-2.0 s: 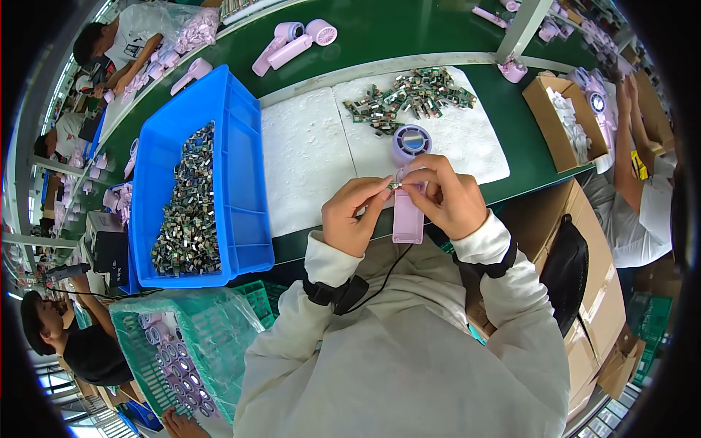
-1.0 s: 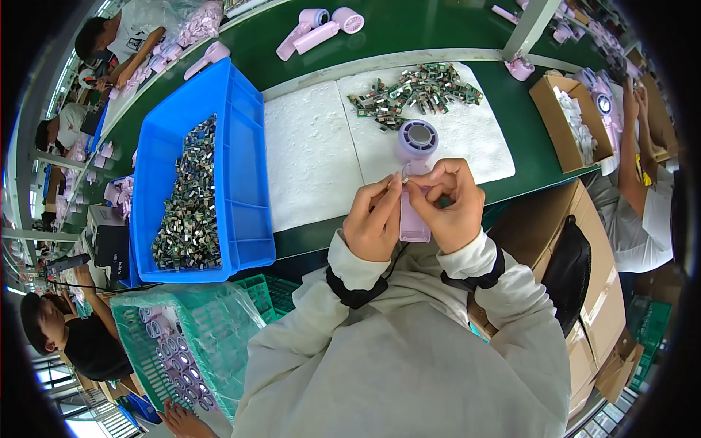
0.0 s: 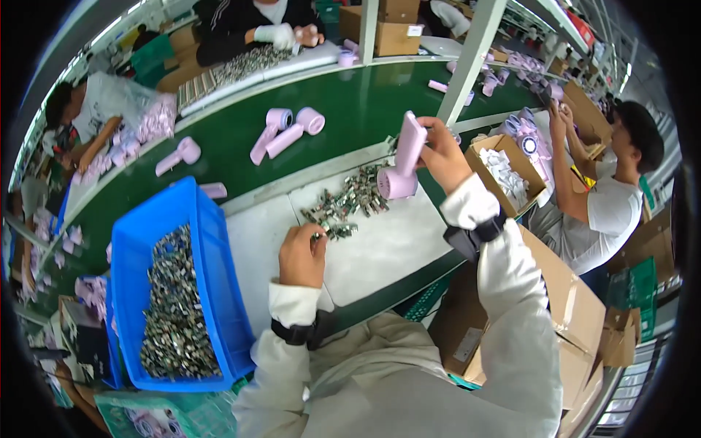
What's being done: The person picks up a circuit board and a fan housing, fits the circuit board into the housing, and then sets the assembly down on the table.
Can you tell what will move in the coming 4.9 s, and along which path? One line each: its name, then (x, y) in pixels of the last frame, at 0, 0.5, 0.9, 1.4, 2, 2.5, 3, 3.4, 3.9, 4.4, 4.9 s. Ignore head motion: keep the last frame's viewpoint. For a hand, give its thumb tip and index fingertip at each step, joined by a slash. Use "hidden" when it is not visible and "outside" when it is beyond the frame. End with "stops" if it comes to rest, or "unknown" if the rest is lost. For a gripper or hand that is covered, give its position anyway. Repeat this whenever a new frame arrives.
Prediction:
pink fan housing: (404, 159) (361, 82) (361, 82) (361, 82) (361, 82) hidden hidden hidden hidden hidden hidden
pink fan housing: (296, 130) (296, 130) (315, 127) (350, 121) (388, 262) (382, 255) (386, 264) stops
small green circuit board: (318, 238) (335, 273) (340, 284) (341, 276) (349, 290) (344, 277) (358, 295) (356, 260) (359, 266) stops
left hand: (323, 241)/(320, 232) (328, 280)/(326, 273) (323, 286)/(327, 280) (334, 285)/(335, 261) (351, 296)/(346, 279) (347, 286)/(342, 271) (360, 302)/(357, 284) (358, 269)/(352, 252) (358, 274)/(356, 254) (357, 275)/(355, 256) (358, 278)/(358, 259)
right hand: (413, 144)/(414, 126) (332, 117)/(341, 102) (320, 124)/(330, 103) (369, 130)/(365, 97) (405, 254)/(408, 231) (376, 264)/(373, 248) (375, 266)/(375, 258) (374, 266)/(373, 258) (376, 270)/(377, 262) stops

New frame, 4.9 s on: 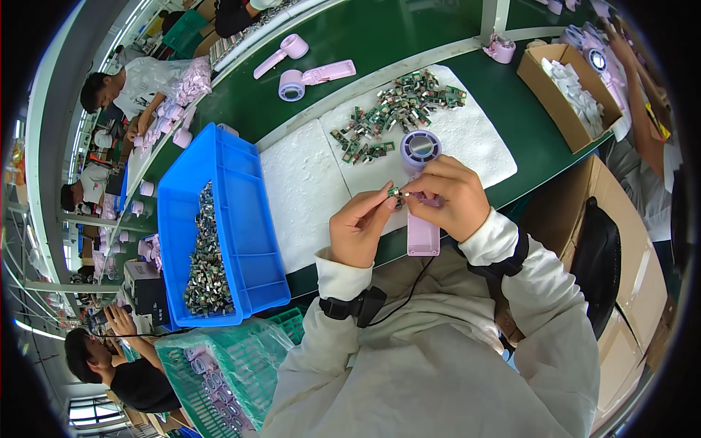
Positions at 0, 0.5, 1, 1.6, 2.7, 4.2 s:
pink fan housing: (423, 193) (422, 190) (415, 193) (420, 193) (427, 196) (475, 52)
left hand: (391, 207)/(391, 185) (393, 204)/(392, 183) (389, 196)/(385, 175) (395, 200)/(391, 177) (402, 205)/(402, 184) (367, 176)/(362, 161)
right hand: (414, 201)/(412, 190) (413, 202)/(410, 191) (409, 195)/(404, 184) (411, 199)/(408, 187) (426, 196)/(424, 186) (483, 34)/(474, 38)

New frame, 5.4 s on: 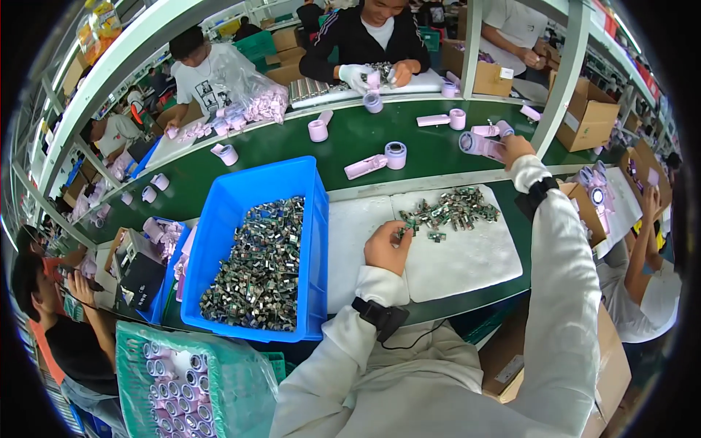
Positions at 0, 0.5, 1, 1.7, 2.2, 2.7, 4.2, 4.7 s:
pink fan housing: (484, 146) (476, 272) (451, 283) (450, 277) (455, 281) (451, 288) (465, 279) (460, 281)
small green circuit board: (400, 233) (403, 258) (382, 274) (421, 273) (438, 278) (431, 291) (443, 277) (443, 281)
left hand: (413, 234)/(404, 226) (398, 262)/(391, 251) (377, 277)/(374, 265) (413, 282)/(413, 268) (423, 284)/(428, 270) (417, 295)/(424, 284) (429, 282)/(428, 269) (428, 290)/(431, 274)
right hand: (498, 148)/(503, 149) (487, 270)/(480, 284) (446, 286)/(445, 280) (440, 280)/(439, 273) (440, 287)/(440, 280) (439, 293)/(438, 287) (446, 282)/(448, 269) (450, 282)/(452, 263)

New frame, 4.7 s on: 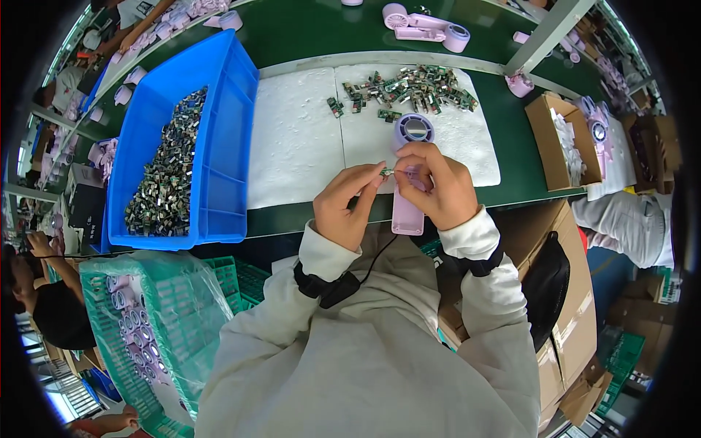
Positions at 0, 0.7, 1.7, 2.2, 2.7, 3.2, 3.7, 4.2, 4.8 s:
pink fan housing: (411, 174) (406, 179) (386, 18) (306, 17) stops
pink fan housing: (434, 36) (434, 36) (434, 36) (434, 36) (465, 39) (382, 150) (400, 165) (405, 163) (403, 170)
small green circuit board: (387, 172) (390, 172) (376, 3) (291, 14) (291, 14) (291, 14) (291, 14) (291, 14) hidden
small green circuit board: hidden hidden (311, 154) (305, 162) (294, 155) (291, 149) (370, 185) (368, 159) (379, 160)
left hand: (375, 184)/(379, 163) (385, 189)/(389, 168) (309, 169)/(310, 149) (303, 174)/(306, 153) (300, 168)/(302, 151) (301, 157)/(290, 142) (368, 195)/(372, 171) (365, 175)/(372, 150) (373, 168)/(377, 148)
right hand: (404, 176)/(407, 150) (398, 181)/(423, 173) (419, 24)/(426, 11) (417, 7)/outside (485, 52)/(504, 53) (432, 143)/(428, 106) (394, 175)/(388, 158) (397, 164)/(398, 151) (396, 169)/(396, 160)

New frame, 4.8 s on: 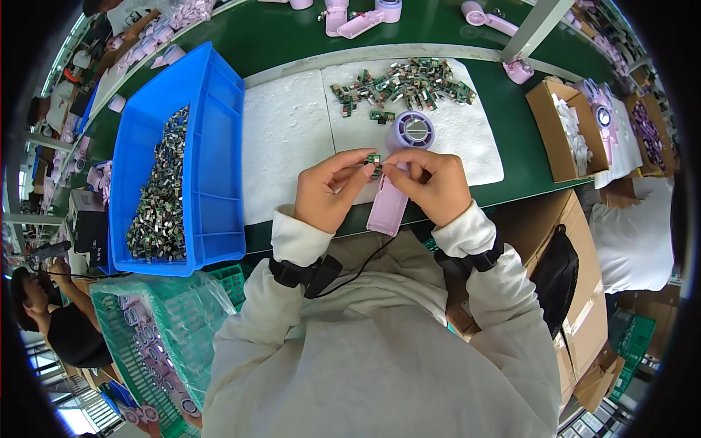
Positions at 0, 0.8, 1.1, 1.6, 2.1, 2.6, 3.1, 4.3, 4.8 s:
pink fan housing: (399, 174) (399, 179) (394, 175) (396, 173) (399, 173) (392, 168) (396, 169) (425, 159) (376, 9)
small green circuit board: (373, 164) (376, 178) (371, 170) (374, 164) (376, 165) (381, 161) (382, 162) (413, 160) hidden
left hand: (368, 173)/(371, 152) (365, 185)/(374, 173) (363, 178)/(370, 161) (367, 171)/(374, 153) (370, 172)/(376, 154) (368, 171)/(372, 153) (370, 172)/(374, 155) (369, 151)/(362, 120) (358, 118)/(356, 105)
right hand: (392, 172)/(392, 163) (389, 182)/(391, 171) (392, 195)/(388, 183) (390, 184)/(385, 169) (396, 183)/(394, 171) (397, 171)/(396, 157) (399, 171)/(399, 159) (425, 153)/(427, 146) outside/(396, 7)

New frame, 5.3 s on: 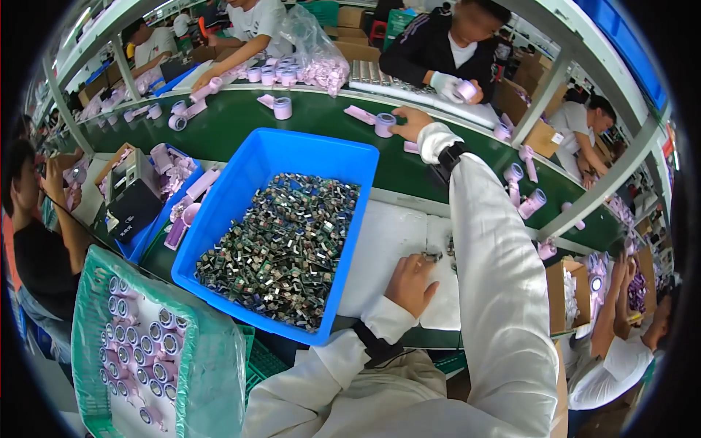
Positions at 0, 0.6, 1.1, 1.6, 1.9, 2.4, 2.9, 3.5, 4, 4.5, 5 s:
pink fan housing: (372, 120) (392, 124) (490, 273) (476, 315) (473, 321) (462, 324) (465, 320) (471, 327) stops
small green circuit board: (430, 257) (437, 265) (434, 257) (420, 286) (448, 313) (444, 307) (436, 295) (439, 309) stops
left hand: (432, 281)/(432, 266) (436, 278)/(438, 269) (425, 260)/(429, 247) (412, 290)/(421, 279) (442, 319)/(452, 309) (444, 317)/(444, 306) (432, 304)/(439, 289) (432, 314)/(440, 302) (430, 314)/(439, 304) stops
right hand: (385, 129)/(389, 112) (393, 138)/(403, 124) (508, 289)/(509, 257) (463, 310)/(464, 296) (461, 312)/(459, 304) (453, 308)/(456, 303) (447, 311)/(450, 305) (448, 316)/(450, 311) stops

